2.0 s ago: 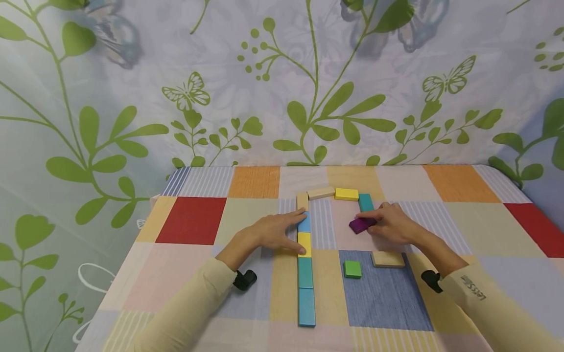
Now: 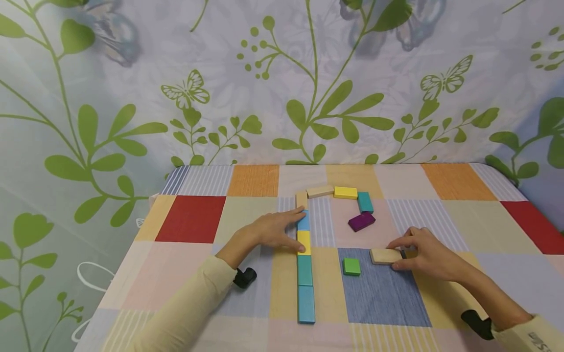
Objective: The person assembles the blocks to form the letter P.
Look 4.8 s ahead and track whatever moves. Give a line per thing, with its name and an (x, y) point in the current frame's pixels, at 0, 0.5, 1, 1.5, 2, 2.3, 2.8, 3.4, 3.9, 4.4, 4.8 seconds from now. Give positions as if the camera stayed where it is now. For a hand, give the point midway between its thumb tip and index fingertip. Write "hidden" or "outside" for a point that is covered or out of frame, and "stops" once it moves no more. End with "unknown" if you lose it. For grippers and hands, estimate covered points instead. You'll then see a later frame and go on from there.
plain wooden rectangular block: (386, 256) (359, 232) (340, 216) (337, 221) stops
small green block: (352, 266) (352, 266) (352, 266) (352, 266) (352, 266) (352, 266) (352, 266) (352, 266) (352, 266) (344, 257) (320, 228)
right hand: (394, 259) (369, 237) (348, 220) (344, 223) (343, 224) (349, 221) (360, 225) (358, 227) (352, 264) (346, 260) (324, 233)

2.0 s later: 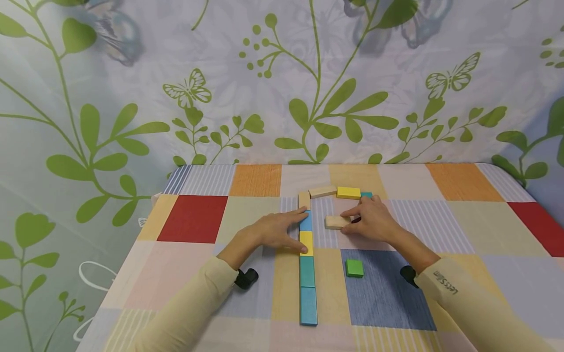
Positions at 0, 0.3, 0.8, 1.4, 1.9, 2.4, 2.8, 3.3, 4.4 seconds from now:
small green block: (354, 268) (354, 268) (354, 268) (354, 268) (354, 268) (347, 258) (322, 228) (319, 221) (318, 221)
right hand: (346, 224) (352, 221) (363, 225) (361, 228) (355, 266) (349, 262) (326, 233) (322, 224) (324, 222)

